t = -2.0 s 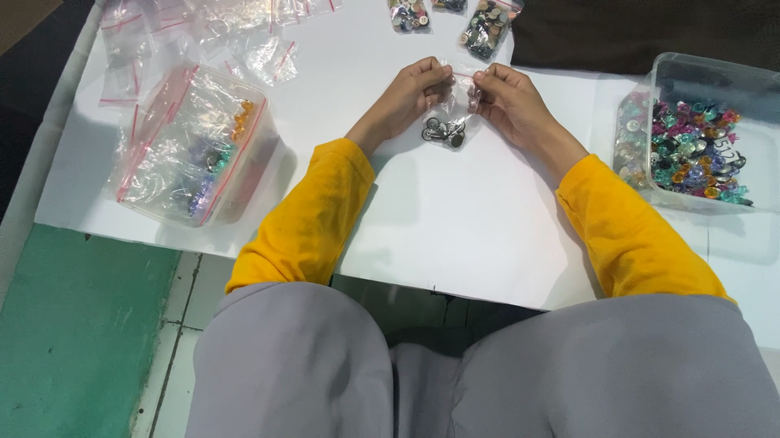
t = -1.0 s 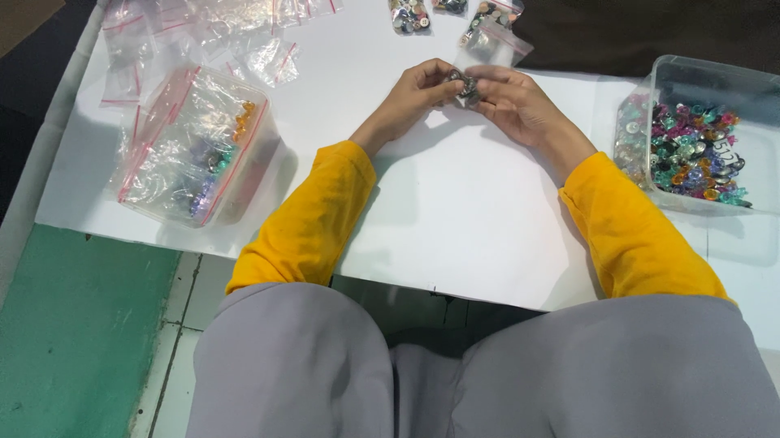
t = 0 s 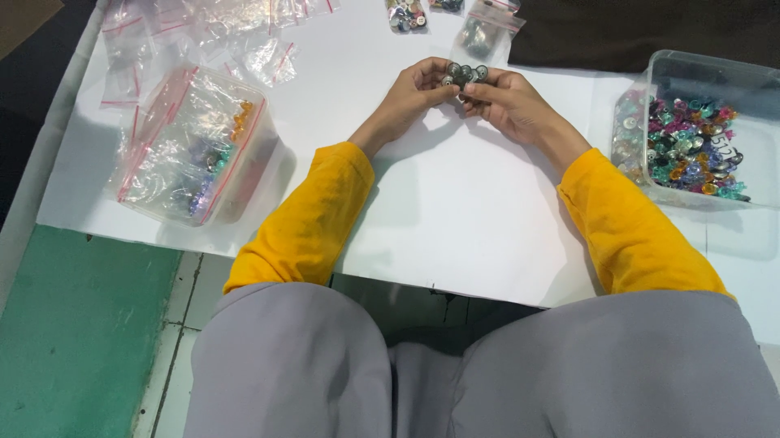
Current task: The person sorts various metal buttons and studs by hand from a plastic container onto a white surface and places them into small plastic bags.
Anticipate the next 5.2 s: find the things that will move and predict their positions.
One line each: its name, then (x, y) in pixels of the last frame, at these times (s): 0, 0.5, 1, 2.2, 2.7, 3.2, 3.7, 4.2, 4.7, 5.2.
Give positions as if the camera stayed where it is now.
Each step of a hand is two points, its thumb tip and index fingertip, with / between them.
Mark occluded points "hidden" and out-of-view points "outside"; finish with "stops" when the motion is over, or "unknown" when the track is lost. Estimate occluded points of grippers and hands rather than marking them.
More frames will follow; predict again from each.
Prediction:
small zip bag of dark metal buttons: (474, 61) (478, 68) (477, 67) (467, 71) (462, 71) (372, 61) (230, 105) (238, 131) (251, 116) (251, 116)
left hand: (458, 89)/(459, 73) (459, 82)/(463, 72) (459, 75)/(458, 78) (469, 101)/(468, 75) (473, 93)/(461, 75) (382, 60)/(361, 52) (184, 95)/(181, 105) (169, 110)/(170, 114) (189, 93)/(159, 88) (378, 147)/(366, 117)
right hand: (465, 89)/(462, 82) (463, 98)/(468, 78) (461, 95)/(461, 85) (476, 74)/(483, 74) (475, 70)/(470, 67) (381, 34)/(373, 32) (211, 82)/(222, 75) (232, 118)/(209, 90) (231, 103)/(221, 83) (360, 113)/(358, 115)

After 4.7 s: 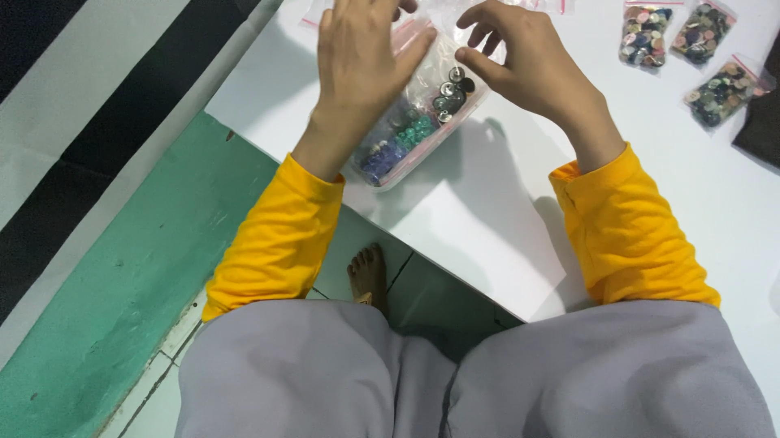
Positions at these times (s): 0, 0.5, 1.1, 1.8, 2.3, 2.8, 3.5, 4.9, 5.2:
left hand: (429, 28)/(407, 12) (542, 150)/(546, 115) (643, 183)/(649, 163) outside outside outside outside outside outside
right hand: (458, 53)/(460, 30) (548, 110)/(541, 111) (660, 175)/(658, 150) outside outside outside outside outside outside

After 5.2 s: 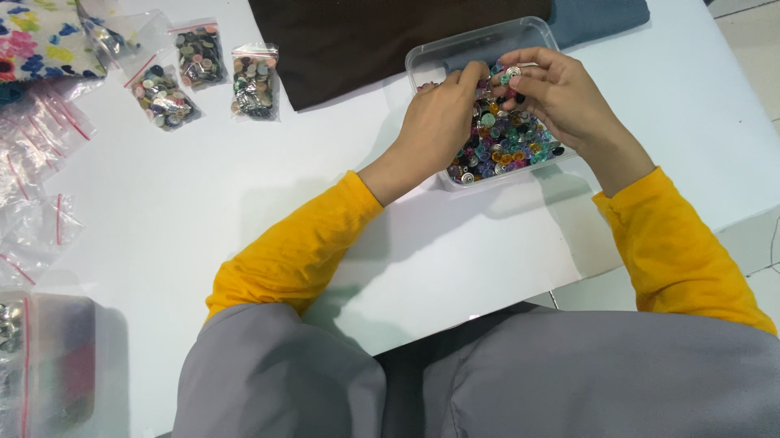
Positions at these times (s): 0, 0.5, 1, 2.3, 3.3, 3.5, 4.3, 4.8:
teal translucent button: hidden hidden hidden (448, 74) (282, 169) (285, 171) (302, 166) (302, 169)
teal translucent button: hidden hidden hidden hidden (322, 157) (326, 157) (340, 153) (342, 153)
left hand: (453, 103)/(479, 80) (469, 117)/(468, 115) (469, 122)/(474, 97) (452, 88)/(453, 68) (288, 177)/(287, 160) (294, 178)/(294, 163) (303, 174)/(307, 153) (374, 115)/(378, 81)
right hand: (509, 80)/(501, 64) (492, 139)/(475, 112) (487, 114)/(479, 98) (474, 80)/(476, 70) (325, 158)/(316, 154) (327, 160)/(319, 154) (344, 160)/(331, 153) (401, 156)/(374, 154)

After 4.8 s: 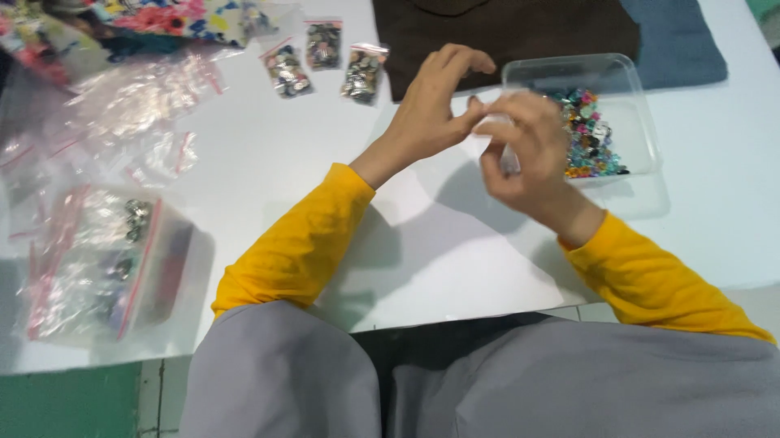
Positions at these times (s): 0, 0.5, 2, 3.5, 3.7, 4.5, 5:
teal translucent button: (366, 146) (345, 145) stops
teal translucent button: (398, 139) (369, 141) stops
teal translucent button: hidden hidden hidden (390, 123) (410, 139) stops
left hand: (482, 99)/(491, 73) (524, 158)/(532, 144) (400, 86)/(389, 82) (315, 145)/(314, 138) (318, 145)/(314, 137) (343, 100)/(336, 86) (539, 146)/(545, 105)
right hand: (499, 136)/(481, 126) (558, 163)/(556, 141) (468, 65)/(481, 62) (384, 136)/(378, 123) (362, 142)/(354, 122) (363, 125)/(359, 105) (543, 167)/(543, 127)

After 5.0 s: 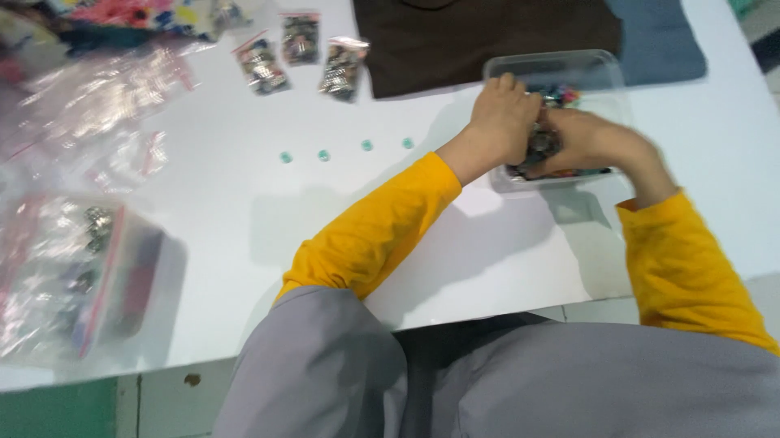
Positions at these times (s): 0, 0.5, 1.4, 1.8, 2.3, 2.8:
handful of mixed colorful buttons: hidden (540, 139) (571, 100) (573, 103) (576, 108) (573, 109)
left hand: (526, 154)/(532, 112) (513, 144)/(523, 111) (556, 98)/(565, 84) (564, 96)/(578, 76) (569, 88)/(577, 79) (576, 79)/(585, 74)
right hand: (531, 177)/(529, 135) (520, 161)/(528, 133) (586, 99)/(571, 74) (573, 89)/(566, 78) (576, 80)/(565, 84) (579, 79)/(564, 79)

